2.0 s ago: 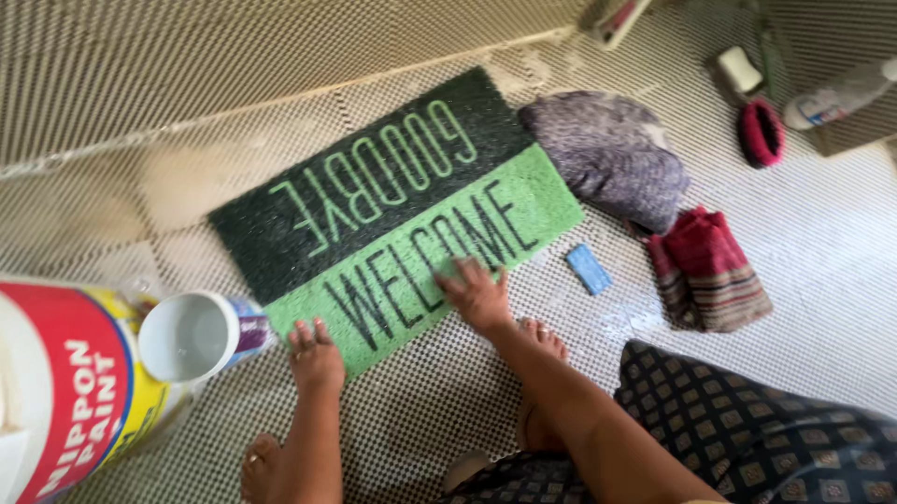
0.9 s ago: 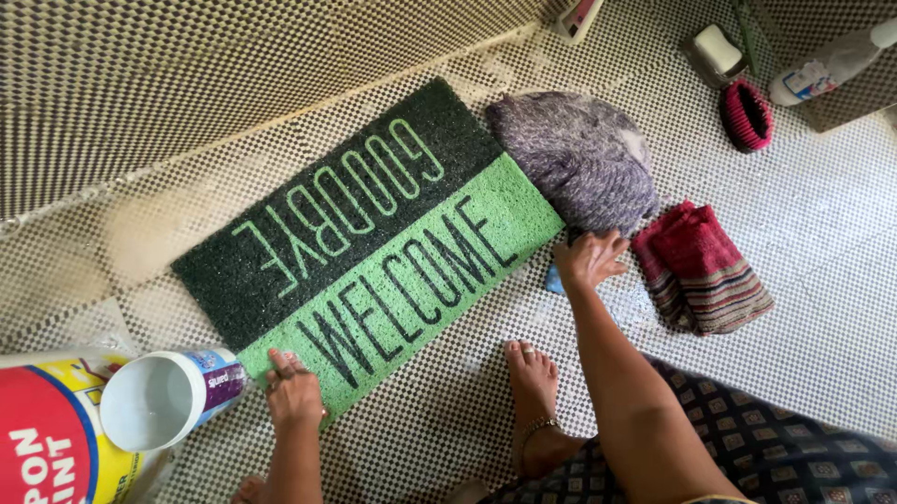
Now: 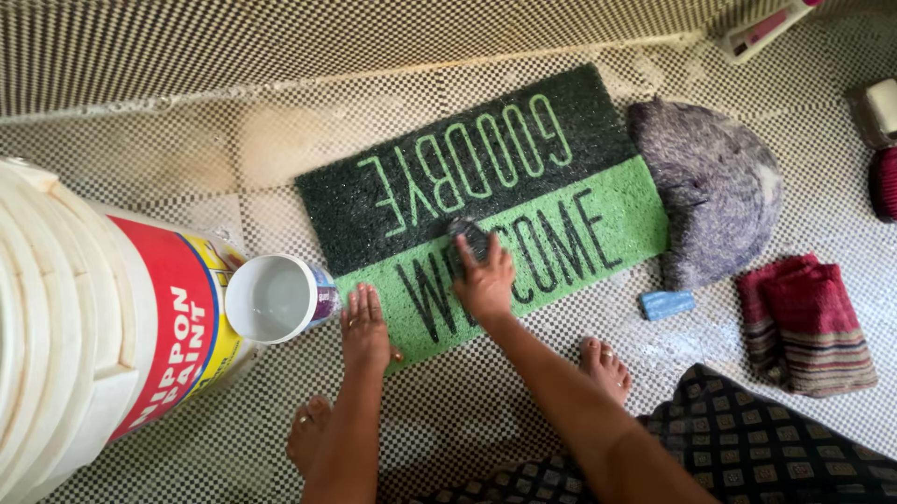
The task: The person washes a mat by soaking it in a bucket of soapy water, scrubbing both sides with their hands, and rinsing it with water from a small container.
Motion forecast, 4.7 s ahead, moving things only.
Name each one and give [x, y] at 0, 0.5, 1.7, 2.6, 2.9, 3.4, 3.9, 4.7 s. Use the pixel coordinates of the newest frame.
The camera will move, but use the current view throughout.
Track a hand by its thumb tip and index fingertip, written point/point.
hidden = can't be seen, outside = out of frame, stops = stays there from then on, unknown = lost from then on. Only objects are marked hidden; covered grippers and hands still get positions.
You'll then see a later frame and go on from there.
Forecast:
green and black welcome/goodbye doormat: [481, 217] [484, 221] [487, 230] [488, 231] [492, 224] [492, 211] [504, 210] [474, 222]
black oval scrub brush: [469, 239] [587, 213] [494, 161] [515, 147] [316, 214] [344, 255] [406, 347] [513, 285]
left hand: [395, 354]/[368, 287] [402, 359]/[368, 291] [384, 346]/[362, 294] [395, 371]/[361, 295] [393, 362]/[362, 295] [405, 354]/[348, 296] [373, 341]/[350, 304] [374, 324]/[366, 305]
right hand: [455, 284]/[451, 238] [562, 238]/[602, 203] [471, 195]/[478, 160] [494, 172]/[508, 139] [329, 258]/[303, 224] [357, 286]/[335, 253] [424, 367]/[405, 332] [506, 306]/[511, 282]

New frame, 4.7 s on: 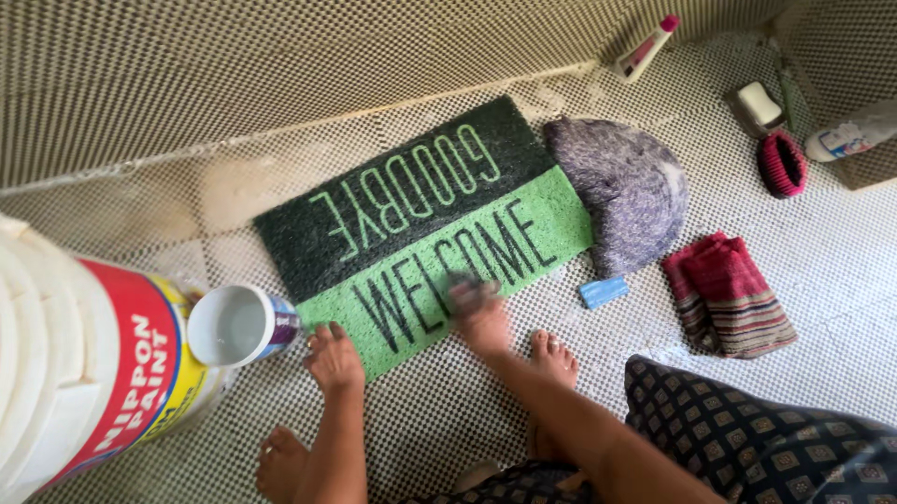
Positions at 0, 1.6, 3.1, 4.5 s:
black oval scrub brush: [465, 290] [433, 195] [426, 166] [431, 299]
left hand: [340, 343]/[331, 327] [331, 360]/[319, 310] [332, 371]/[322, 321] [338, 343]/[338, 334]
right hand: [461, 310]/[464, 287] [437, 210]/[451, 191] [423, 194]/[421, 168] [437, 324]/[427, 299]

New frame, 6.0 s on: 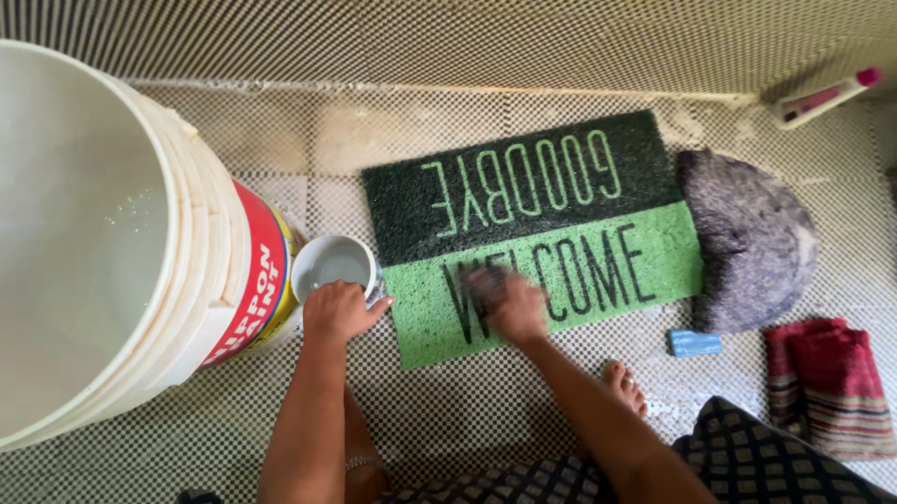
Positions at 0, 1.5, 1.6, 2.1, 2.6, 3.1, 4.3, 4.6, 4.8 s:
black oval scrub brush: [484, 286] [489, 179] [580, 165] [383, 216] [630, 168] [411, 192] [571, 356] [664, 380] [667, 386]
small white paint tub with purple label: [338, 274] [332, 283] [330, 283] [329, 286] [328, 290] [331, 289] [348, 280] stops
left hand: [391, 303]/[354, 307] [374, 320]/[339, 326] [374, 320]/[339, 326] [374, 319]/[342, 328] [374, 320]/[342, 329] [375, 318]/[347, 327] [381, 262]/[367, 239] [436, 290]/[410, 275] [419, 321]/[389, 315]
right hand: [499, 307]/[499, 268] [482, 214]/[517, 185] [561, 197]/[594, 170] [394, 238]/[407, 195] [602, 184]/[638, 166] [418, 227]/[416, 191] [578, 351]/[562, 320] [667, 370]/[674, 357] [636, 325]/[652, 328]

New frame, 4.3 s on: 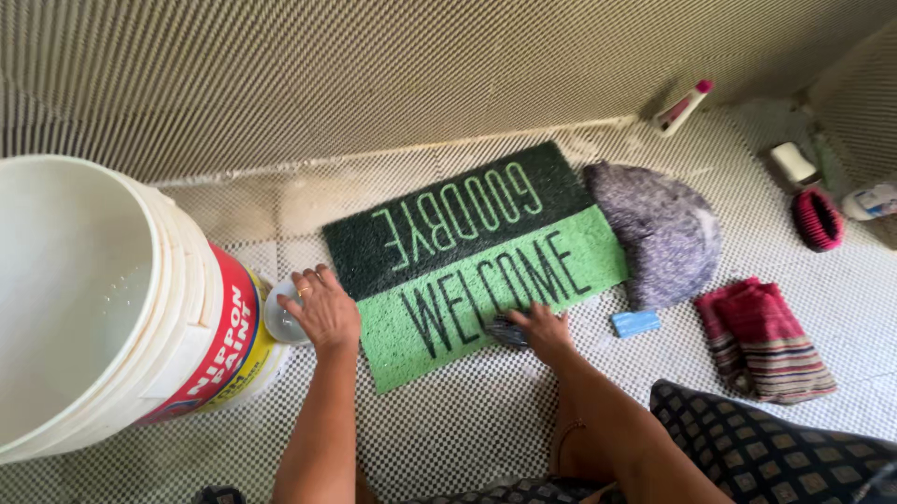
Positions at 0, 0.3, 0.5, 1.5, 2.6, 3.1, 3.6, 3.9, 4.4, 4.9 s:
green and black welcome/goodbye doormat: [476, 259] [476, 259] [476, 259] hidden [459, 220] [459, 220] [459, 220] [461, 226] [479, 151] outside
black oval scrub brush: [507, 332] [596, 340] [599, 344] [616, 363] stops
small white paint tub with purple label: [289, 314] [289, 314] [289, 314] [289, 314] [306, 328] [450, 359] [348, 309] [261, 348] [267, 359] [266, 391]
left hand: [334, 290]/[318, 273] [390, 308]/[364, 301] [384, 345]/[357, 346] [476, 306]/[467, 319] [314, 351]/[314, 343] [478, 349]/[452, 316] [353, 349]/[321, 331] [283, 416]/[248, 399] [288, 395]/[259, 387] [288, 405]/[264, 394]
right hand: [528, 339]/[508, 314] [611, 340]/[615, 328] [575, 306]/[590, 307] unknown

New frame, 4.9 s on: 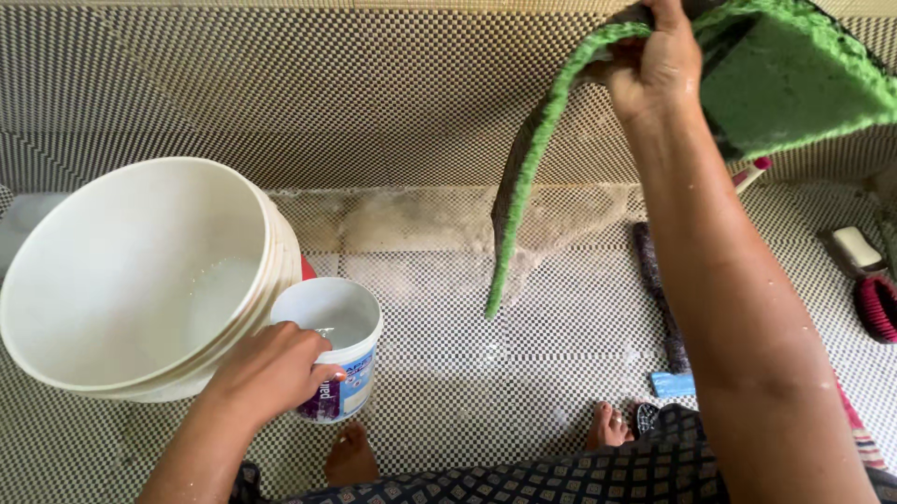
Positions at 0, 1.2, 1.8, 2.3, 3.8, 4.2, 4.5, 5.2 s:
green and black welcome/goodbye doormat: [631, 56] [486, 294] [486, 294] [486, 294] [483, 297] [477, 293] [474, 293] [460, 150]
small white paint tub with purple label: [331, 347] [341, 346] [425, 385] [369, 342] [324, 379] [330, 373] [326, 378] [341, 357]
left hand: [339, 374]/[322, 362] [350, 369]/[335, 354] [476, 407]/[458, 361] [400, 353]/[371, 332] [356, 386]/[327, 369] [358, 385]/[331, 369] [352, 386]/[325, 372] [368, 366]/[342, 352]
right hand: outside/[639, 5] [487, 352]/[494, 354] [458, 345]/[451, 341] [549, 336]/[573, 351] [480, 357]/[470, 391] [473, 345]/[510, 343] [441, 388]/[460, 333] [542, 130]/[519, 97]

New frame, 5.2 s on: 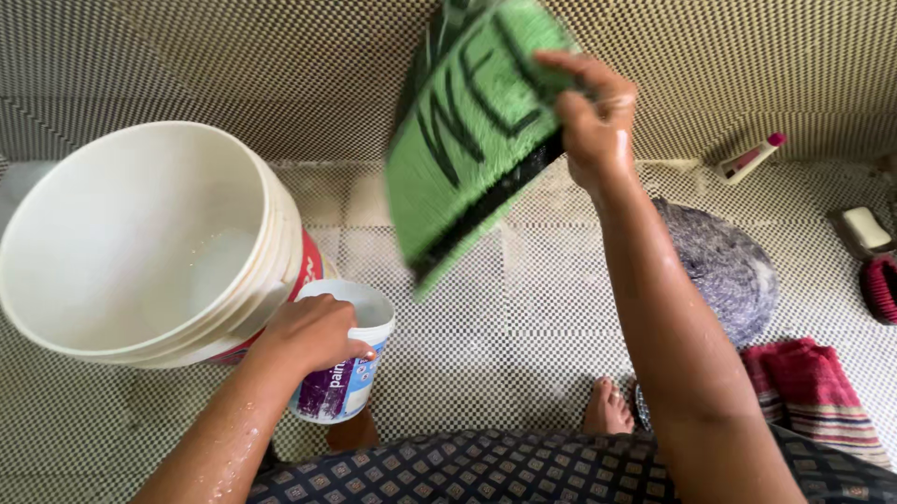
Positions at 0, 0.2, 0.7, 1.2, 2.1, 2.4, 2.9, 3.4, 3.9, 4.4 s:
green and black welcome/goodbye doormat: [474, 133] [464, 129] [472, 272] [529, 257] [489, 292] [468, 249] [464, 95] [490, 274] [596, 202] [542, 247]
small white paint tub with purple label: [342, 350] [338, 347] [344, 357] [337, 365] [327, 373] [333, 360] [339, 356] [344, 358] [338, 349] [345, 358]
left hand: [369, 359]/[343, 343] [366, 356]/[341, 342] [372, 365]/[348, 349] [365, 369]/[340, 348] [355, 379]/[329, 363] [363, 367]/[341, 352] [365, 361]/[343, 347] [368, 367]/[347, 349] [364, 363]/[334, 350] [365, 369]/[341, 356]
right hand: [560, 109]/[536, 72] [569, 186]/[558, 168] [511, 336]/[533, 339] [591, 248]/[600, 247] [477, 356]/[468, 337] [473, 279]/[468, 262] [591, 114]/[612, 89] [547, 318]/[554, 321] [639, 185]/[661, 179] [507, 296]/[499, 284]

